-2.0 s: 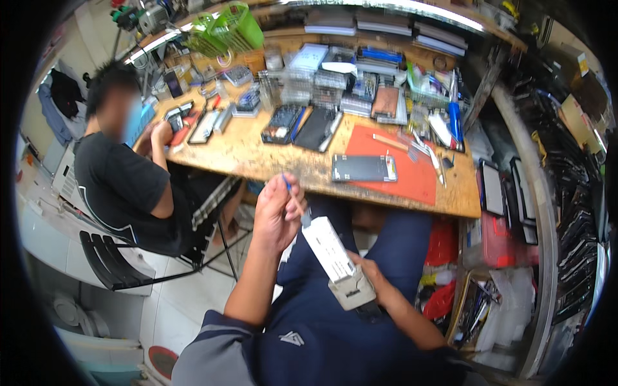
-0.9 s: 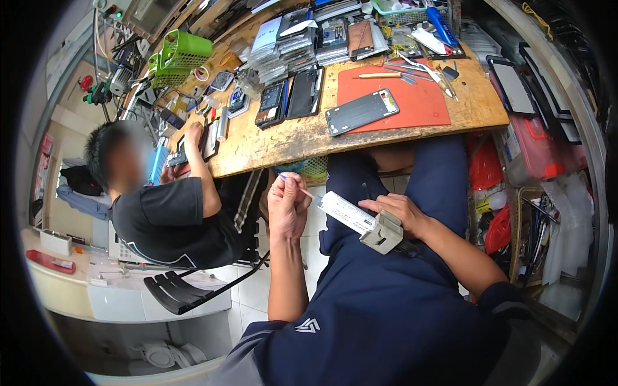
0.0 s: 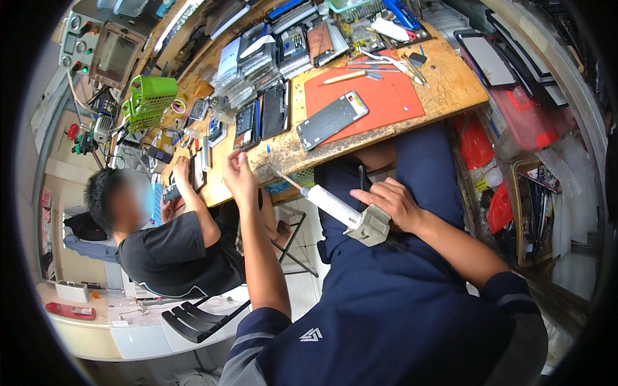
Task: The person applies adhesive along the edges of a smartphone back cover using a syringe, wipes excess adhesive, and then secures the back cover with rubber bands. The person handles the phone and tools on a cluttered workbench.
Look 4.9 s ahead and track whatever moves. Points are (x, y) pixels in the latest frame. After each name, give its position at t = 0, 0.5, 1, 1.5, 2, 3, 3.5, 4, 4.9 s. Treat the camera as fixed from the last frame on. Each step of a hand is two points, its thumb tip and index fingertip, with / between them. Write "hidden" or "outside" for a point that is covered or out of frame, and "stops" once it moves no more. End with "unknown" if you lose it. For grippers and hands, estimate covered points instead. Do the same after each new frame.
adhesive dispenser gun with white cartridge: (351, 217) (353, 213) (354, 214) (346, 224) (348, 225) (371, 222) (370, 228) stops
mixing nozzle with gray base: (293, 182) (296, 177) (298, 181) (283, 196) hidden hidden hidden hidden hidden
mixing nozzle with gray base: hidden hidden (251, 157) (251, 157) (251, 157) (324, 193) (328, 202) (321, 202) (324, 210)
left hand: (247, 153)/(242, 149) (248, 157)/(255, 152) (231, 163)/(225, 163) (293, 200)/(297, 203) (251, 172)/(253, 168) (315, 182)/(314, 183) (322, 187)/(316, 190) (319, 193)/(307, 193) (326, 175)/(301, 202)
right hand: (370, 205)/(354, 191) (369, 206)/(355, 190) (371, 205)/(356, 190) (369, 213)/(347, 201) (369, 218)/(349, 205) (373, 205)/(374, 188) (375, 204)/(372, 191) (374, 201)/(371, 190) (372, 199)/(366, 192)

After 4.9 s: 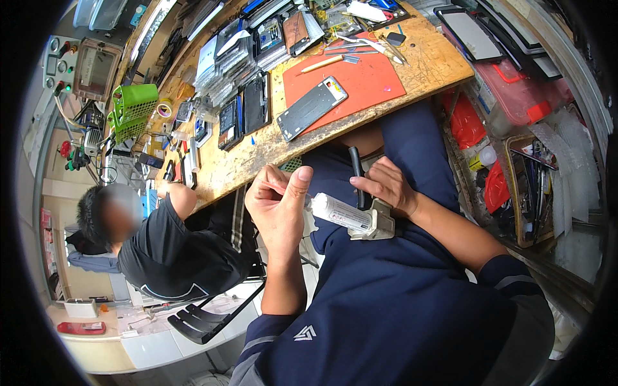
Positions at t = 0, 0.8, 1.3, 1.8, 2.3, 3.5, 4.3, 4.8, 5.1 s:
adhesive dispenser gun with white cartridge: (357, 217) (354, 208) (358, 194) (343, 182) (301, 176) (312, 168) (387, 156) (394, 162) (389, 166)
blue needle tip: (253, 140) (253, 140) (253, 140) (253, 140) (253, 140) (253, 140) (256, 124) (260, 108) (265, 114)
mixing nozzle with gray base: (305, 201) (281, 180) (280, 178) (289, 179) (278, 187) (242, 168) (306, 120) (301, 124) (296, 127)
green waste basket with blue liner: (291, 165) (291, 165) (291, 165) (290, 168) (294, 170) (281, 176) (285, 167) stops
left hand: (305, 164)/(282, 194) (298, 185)/(295, 186) (295, 180)/(304, 174) (263, 169)/(262, 170) (303, 185)/(297, 183) (285, 171)/(288, 170) (250, 134)/(250, 126) (241, 108)/(254, 103) (240, 110)/(256, 106)
right hand: (359, 186)/(351, 179) (363, 185)/(352, 173) (364, 199)/(350, 182) (360, 207)/(345, 195) (317, 199)/(314, 198) (332, 215)/(298, 185) (387, 197)/(364, 149) (391, 198)/(369, 156) (387, 183)/(369, 150)

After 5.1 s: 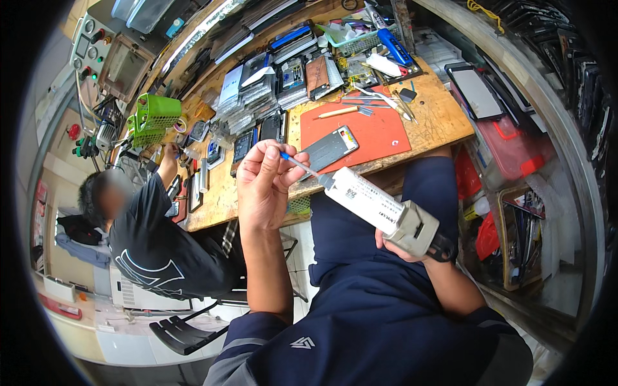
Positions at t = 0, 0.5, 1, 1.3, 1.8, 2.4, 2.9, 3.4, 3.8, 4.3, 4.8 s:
adhesive dispenser gun with white cartridge: (388, 213) (392, 213) (460, 165) (462, 155) (457, 164) (431, 189) (416, 184) (359, 248) (358, 240) (418, 207) (381, 224)
blue needle tip: (285, 155) (315, 111) (406, 63) (403, 63) (385, 71) (336, 97) (314, 139) (291, 217) (289, 221) (332, 196) (302, 223)
mixing nozzle with gray base: (309, 170) (337, 141) (421, 85) (419, 82) (404, 93) (362, 120) (335, 149) (302, 222) (301, 225) (353, 201) (320, 225)
white tissue: hidden hidden hidden hidden (363, 58) (325, 88) (308, 145) (283, 210) (273, 203) (262, 196) (276, 192)
left hand: (264, 148)/(278, 147) (313, 113)/(330, 116) (377, 64)/(371, 61) (370, 56)/(363, 50) (360, 51)/(360, 51) (293, 84)/(308, 71) (304, 135)/(310, 133) (274, 200)/(281, 199) (264, 190)/(277, 202) (248, 193)/(255, 190) (269, 185)/(280, 187)
right hand: (384, 228)/(371, 197) (395, 205)/(383, 190) (430, 211)/(435, 181) (435, 212)/(436, 179) (434, 217)/(433, 189) (422, 235)/(416, 217) (418, 224)/(401, 199) (369, 265)/(363, 243) (357, 249)/(352, 235) (386, 236)/(388, 228) (371, 235)/(370, 232)

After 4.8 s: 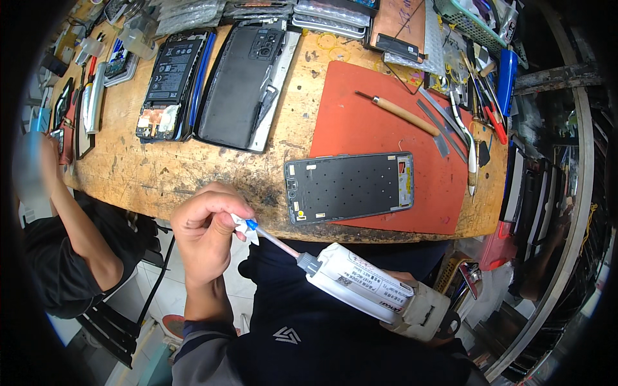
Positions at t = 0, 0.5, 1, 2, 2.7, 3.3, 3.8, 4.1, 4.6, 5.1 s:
adhesive dispenser gun with white cartridge: (381, 293) (451, 256) (430, 268) (399, 288) (401, 277) (399, 276) (397, 278) (397, 280) (399, 284) (398, 288)
blue needle tip: (251, 224) (361, 135) (321, 160) (260, 217) (293, 181) (294, 179) (293, 183) (293, 186) (293, 193) (294, 199)
mixing nozzle with gray base: (286, 248) (391, 176) (354, 194) (300, 242) (323, 210) (322, 210) (320, 213) (321, 217) (322, 223) (322, 230)
white tissue: (245, 230) hidden hidden (247, 214) hidden hidden hidden hidden hidden hidden
left hand: (231, 215)/(248, 210) (280, 221)/(289, 205) (254, 205)/(251, 191) (240, 197)/(253, 197) (299, 215)/(308, 194) (300, 213)/(307, 193) (297, 218)/(305, 196) (296, 221)/(305, 201) (297, 226)/(305, 207) (297, 233)/(307, 213)
right hand: (370, 309)/(360, 288) (409, 296)/(412, 273) (428, 277)/(398, 276) (409, 267)/(379, 266) (400, 271)/(376, 267) (398, 275)/(376, 268) (399, 286)/(381, 277) (395, 290)/(379, 280) (391, 294)/(379, 284) (389, 301)/(380, 291)

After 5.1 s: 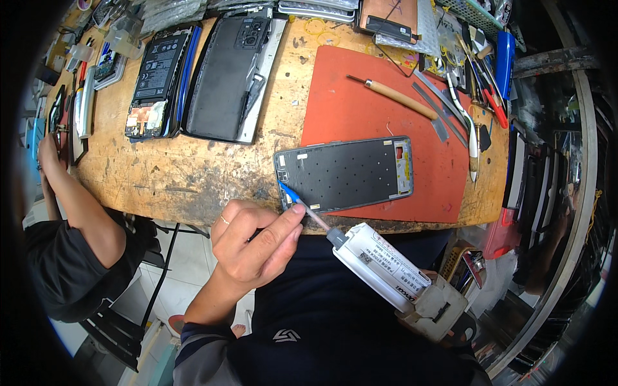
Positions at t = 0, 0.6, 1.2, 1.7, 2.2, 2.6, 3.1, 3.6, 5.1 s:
adhesive dispenser gun with white cartridge: (401, 280) (404, 309) (399, 291) (398, 292) (400, 292) (397, 290) (399, 291) (400, 293) (429, 293)
blue needle tip: (290, 192) (280, 250) (287, 205) (285, 205) (287, 205) (285, 202) (286, 203) (291, 214) (315, 216)
mixing nozzle with gray base: (321, 222) (313, 271) (319, 234) (318, 235) (320, 236) (317, 232) (319, 234) (320, 239) (346, 238)
white tissue: hidden (264, 246) hidden hidden hidden hidden hidden hidden (247, 201)
left hand: (292, 226)/(301, 206) (281, 249)/(279, 232) (301, 231)/(302, 216) (301, 228)/(301, 213) (301, 228)/(303, 212) (300, 226)/(302, 210) (300, 227)/(303, 210) (278, 242)/(270, 242) (276, 204)/(252, 193)
right hand: (392, 293)/(383, 283) (399, 325)/(398, 310) (392, 309)/(393, 297) (389, 311)/(392, 297) (389, 312)/(392, 296) (387, 311)/(389, 294) (388, 306)/(390, 292) (395, 313)/(397, 299) (425, 323)/(428, 303)

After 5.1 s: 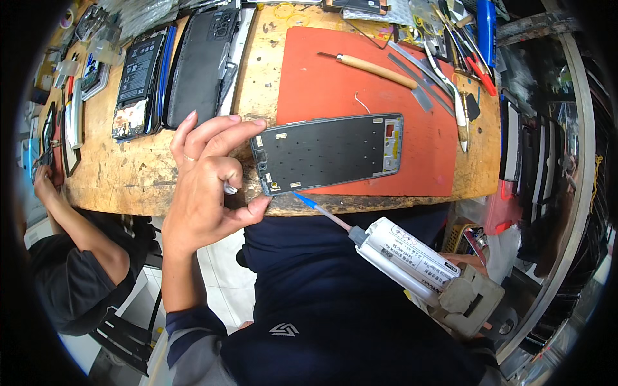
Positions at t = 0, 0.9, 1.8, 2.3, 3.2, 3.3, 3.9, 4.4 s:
adhesive dispenser gun with white cartridge: (430, 273) (446, 283) (470, 282) (476, 282) (424, 266) (439, 243) (434, 216) (426, 219)
blue needle tip: (305, 201) (334, 193) (376, 184) (394, 177) (256, 214) (278, 167) (277, 155) (276, 157)
mixing nozzle with gray base: (338, 221) (362, 217) (400, 208) (415, 202) (298, 231) (320, 190) (316, 174) (312, 176)
white tissue: (230, 188) (220, 187) (210, 192) (206, 193) hidden hidden hidden hidden
black smartphone back cover frame: (327, 152) (322, 150) (315, 150) (314, 149) (329, 151) stops
left hand: (261, 190)/(232, 178) (259, 190)/(226, 177) (246, 186)/(213, 182) (245, 185)/(211, 182) (226, 190)/(241, 191) (221, 182)/(227, 175) (288, 193)/(285, 162) (289, 193)/(285, 162)
right hand: (427, 304)/(430, 284) (438, 306)/(445, 287) (456, 307)/(462, 289) (461, 312)/(469, 295) (417, 294)/(415, 268) (420, 281)/(419, 256) (424, 241)/(421, 220) (425, 242)/(421, 220)

